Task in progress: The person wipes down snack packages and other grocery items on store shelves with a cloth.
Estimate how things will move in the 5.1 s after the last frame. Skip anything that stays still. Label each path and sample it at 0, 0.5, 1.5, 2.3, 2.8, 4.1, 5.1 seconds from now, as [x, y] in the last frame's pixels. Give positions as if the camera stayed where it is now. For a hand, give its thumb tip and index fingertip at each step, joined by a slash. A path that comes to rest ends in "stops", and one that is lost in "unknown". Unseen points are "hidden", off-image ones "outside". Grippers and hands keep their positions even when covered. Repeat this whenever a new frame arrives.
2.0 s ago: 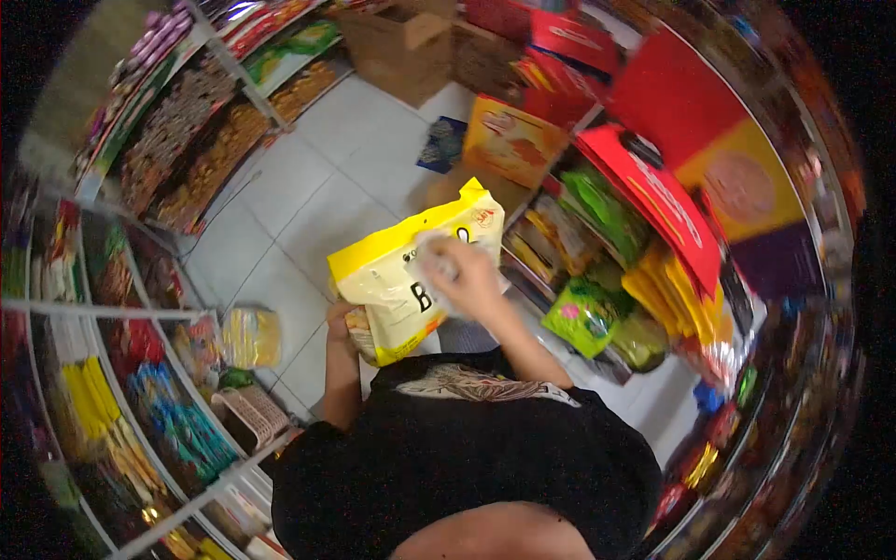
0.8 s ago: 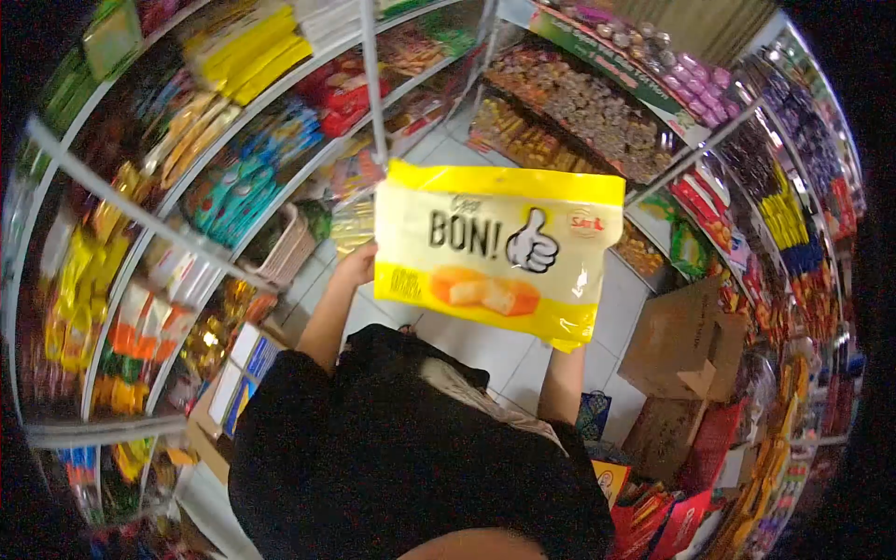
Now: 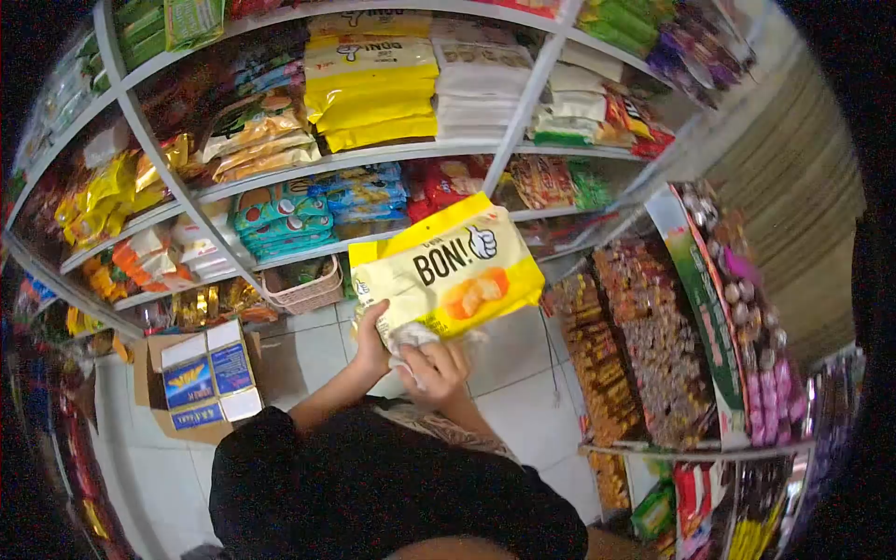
white wiping cloth: [417, 343] [453, 268] hidden [379, 45] [399, 84] [344, 341] [163, 410]
yellow C'est Bon snack bag: [448, 273] [437, 230] [386, 179] [358, 49] [365, 55] [365, 55] hidden
left hand: [386, 306]/[409, 299] [416, 278]/[406, 260] [357, 200]/[357, 184] [205, 268]/[233, 250] [185, 289]/[212, 278] [249, 491]/[256, 472] [237, 553]/[245, 549]
right hand: [424, 355]/[423, 342] [458, 255]/[455, 243] [386, 204]/[378, 192] [371, 35]/[367, 39] [375, 95]/[382, 82] [327, 316]/[329, 322] [149, 408]/[154, 403]

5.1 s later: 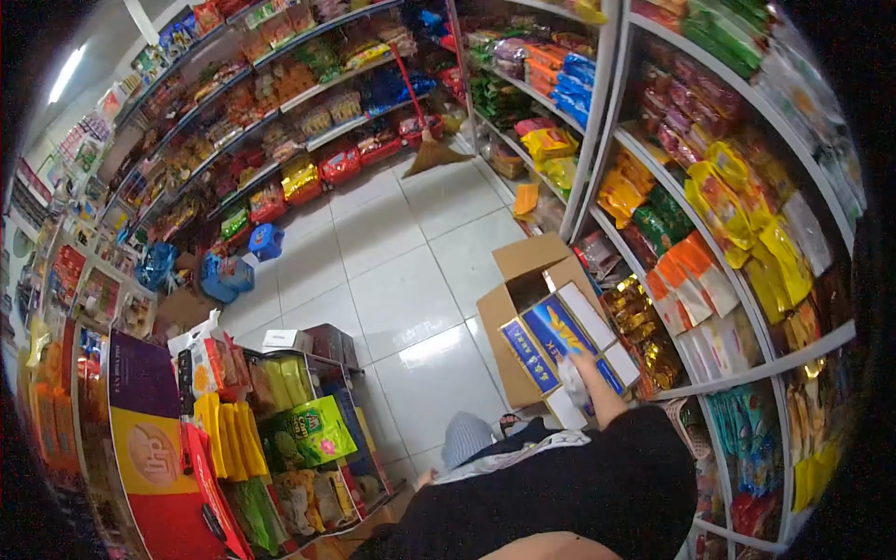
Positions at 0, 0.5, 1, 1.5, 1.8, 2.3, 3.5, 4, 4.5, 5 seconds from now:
white wiping cloth: [571, 375] [493, 321] [504, 275] hidden hidden hidden [425, 59] [380, 55] stops
orange Superstar wafer box: [547, 53] [547, 53] [547, 53] [547, 53] [543, 55] [533, 48] [409, 70] [389, 78] [379, 63] [380, 55]
left hand: [412, 466]/[420, 469] [356, 338]/[362, 344] [372, 263]/[375, 272] [401, 216]/[402, 222] [390, 162]/[391, 172] [404, 144]/[405, 153] [396, 69]/[407, 66] [379, 76]/[389, 75] [368, 64]/[376, 62] [368, 58]/[377, 53]
right hand: [566, 356]/[570, 354] [478, 295]/[487, 298] [491, 255]/[502, 257] [542, 63]/[552, 62] [543, 56]/[550, 51] [539, 48]/[543, 44] [418, 57]/[415, 56] [385, 60]/[383, 55] stops

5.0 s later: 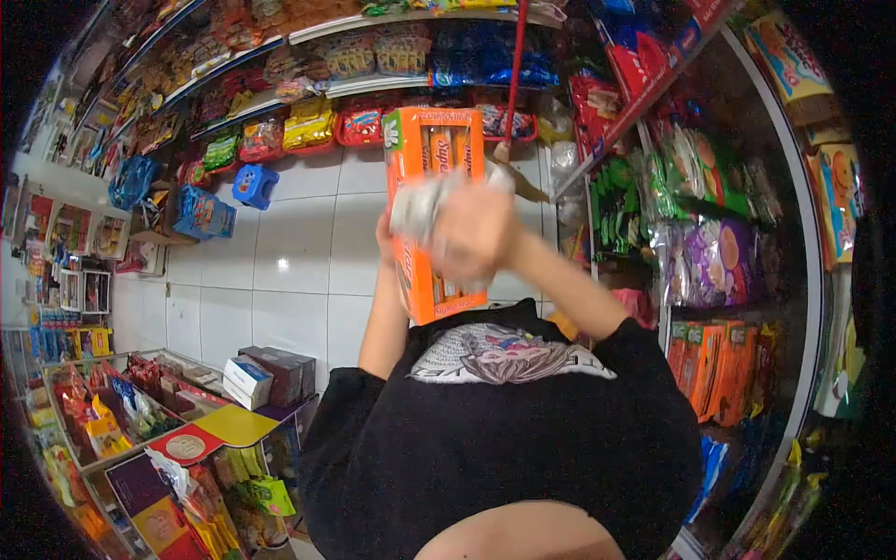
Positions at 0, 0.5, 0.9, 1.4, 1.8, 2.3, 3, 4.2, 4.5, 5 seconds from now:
white wiping cloth: [427, 207] [481, 252] [501, 239] [532, 259] [526, 159] [516, 143] [544, 162] [499, 205] [545, 198] [593, 354]
orange Superstar wafer box: [438, 213] [431, 205] [437, 195] [490, 193] [489, 210] [471, 205] [484, 199] [424, 168] [439, 171] [612, 221]
left hand: [394, 211]/[435, 179] [397, 199]/[423, 182] [400, 189]/[431, 175] [474, 200]/[452, 158] [461, 192]/[485, 186] [428, 175]/[466, 163] [447, 172]/[487, 160] [404, 153]/[424, 136] [434, 161]/[459, 145] [674, 223]/[683, 227]
right hand: [439, 241]/[455, 230] [479, 232]/[492, 231] [493, 209]/[506, 188] [498, 252]/[531, 209] [518, 114]/[521, 109] [512, 97]/[513, 95] [544, 118]/[543, 120] [492, 209]/[499, 204] [546, 200]/[556, 196] [592, 338]/[598, 333]

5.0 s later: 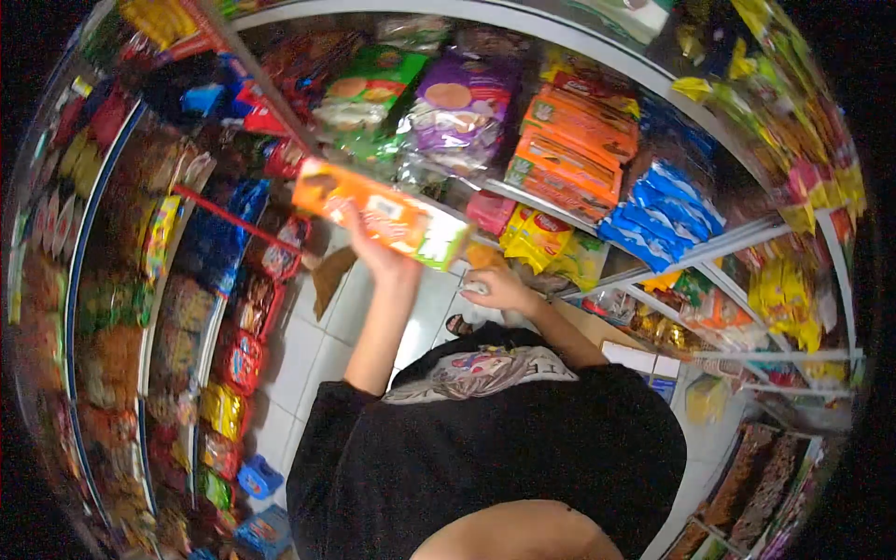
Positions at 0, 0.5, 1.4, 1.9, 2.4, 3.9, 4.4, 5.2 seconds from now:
white wiping cloth: [483, 297] [541, 282] [613, 140] [558, 187] [324, 292] [302, 309] [362, 352] [323, 312]
orange Superstar wafer box: [381, 214] [567, 157] [563, 144] [575, 150] stops
red and yellow Cosy wafer pack: [591, 87] [591, 87] [578, 83] [483, 152] [350, 248] [302, 353] [289, 325] [300, 328]
left hand: [349, 207]/[367, 185] [557, 146]/[558, 146] [586, 171]/[598, 149] [409, 152]/[460, 141] [310, 280]/[334, 243] [280, 383]/[275, 355] [266, 355]/[265, 322] [278, 338]/[284, 298]
right hand: [465, 295]/[466, 283] [545, 271]/[547, 270] [595, 84]/[600, 66] [547, 164]/[521, 133] [350, 337]/[328, 303] [301, 299]/[290, 292] [317, 330]/[312, 308] [308, 329]/[299, 310]

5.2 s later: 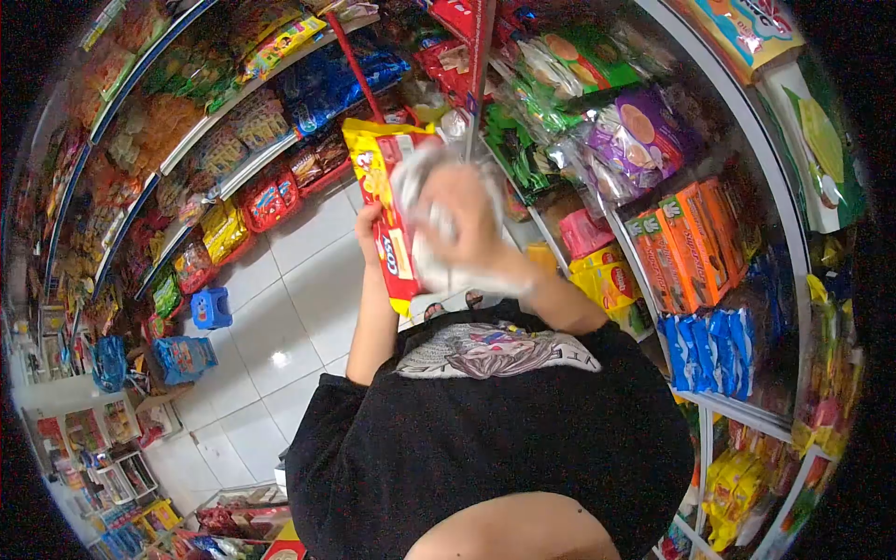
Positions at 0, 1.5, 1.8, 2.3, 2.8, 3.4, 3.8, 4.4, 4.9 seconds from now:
white wiping cloth: [448, 217] [590, 213] [599, 235] [576, 228] [569, 261] [679, 252] [750, 234] [706, 360] [725, 366]
red and yellow Cosy wafer pack: [399, 213] [507, 266] [499, 224] [490, 146] [487, 164] [720, 189] [745, 206] [748, 216] [748, 216]
blue milk sticks bag: hidden [760, 345] [760, 345] [760, 345] [760, 345] [760, 345] [760, 345] [742, 347] [765, 325]
left hand: [374, 207]/[404, 174] [488, 224]/[519, 214] [496, 198]/[527, 186] [479, 140]/[507, 126] [480, 139]/[502, 125] [595, 207]/[611, 218] [541, 185]/[560, 193] [509, 215]/[525, 225] [410, 228]/[432, 230]
right hand: [419, 221]/[427, 197] [572, 162]/[550, 166] [595, 198]/[593, 188] [526, 253]/[545, 238] [548, 249]/[574, 215] [738, 233]/[727, 216] [777, 250]/[774, 234] [744, 342]/[758, 343] [766, 351]/[764, 360]

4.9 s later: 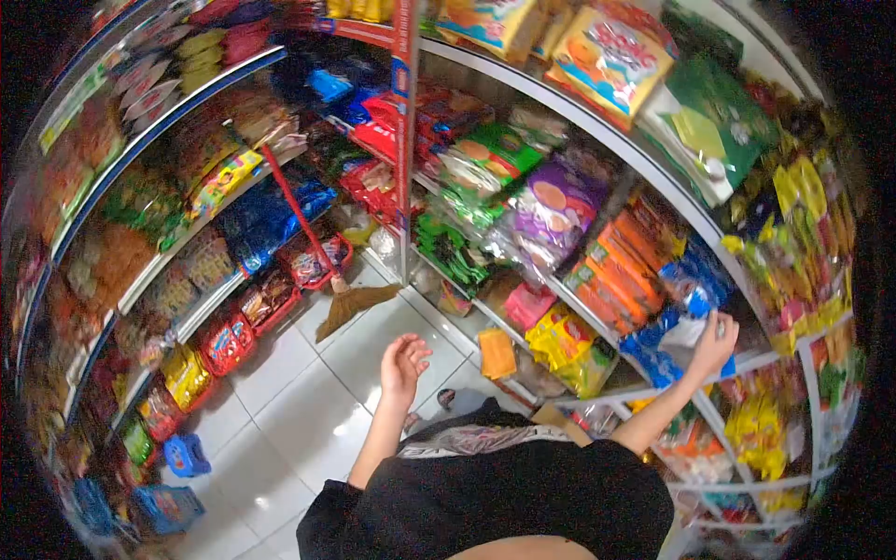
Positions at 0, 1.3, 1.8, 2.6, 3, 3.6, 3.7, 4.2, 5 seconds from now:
white wiping cloth: [686, 340] [299, 391] [305, 448] [307, 437] [356, 361] [339, 356] [371, 385] [343, 433] [330, 377]
blue milk sticks bag: [696, 291] hidden hidden hidden [286, 419] [309, 417] [312, 417] [314, 407] [323, 450]
right hand: [712, 310]/[715, 317] [299, 407]/[298, 392] [298, 474]/[292, 470] [296, 473]/[286, 454] [326, 363]/[314, 352] [326, 355]/[330, 351] [347, 380]/[351, 375] [331, 457]/[321, 442] [310, 371]/[308, 359]

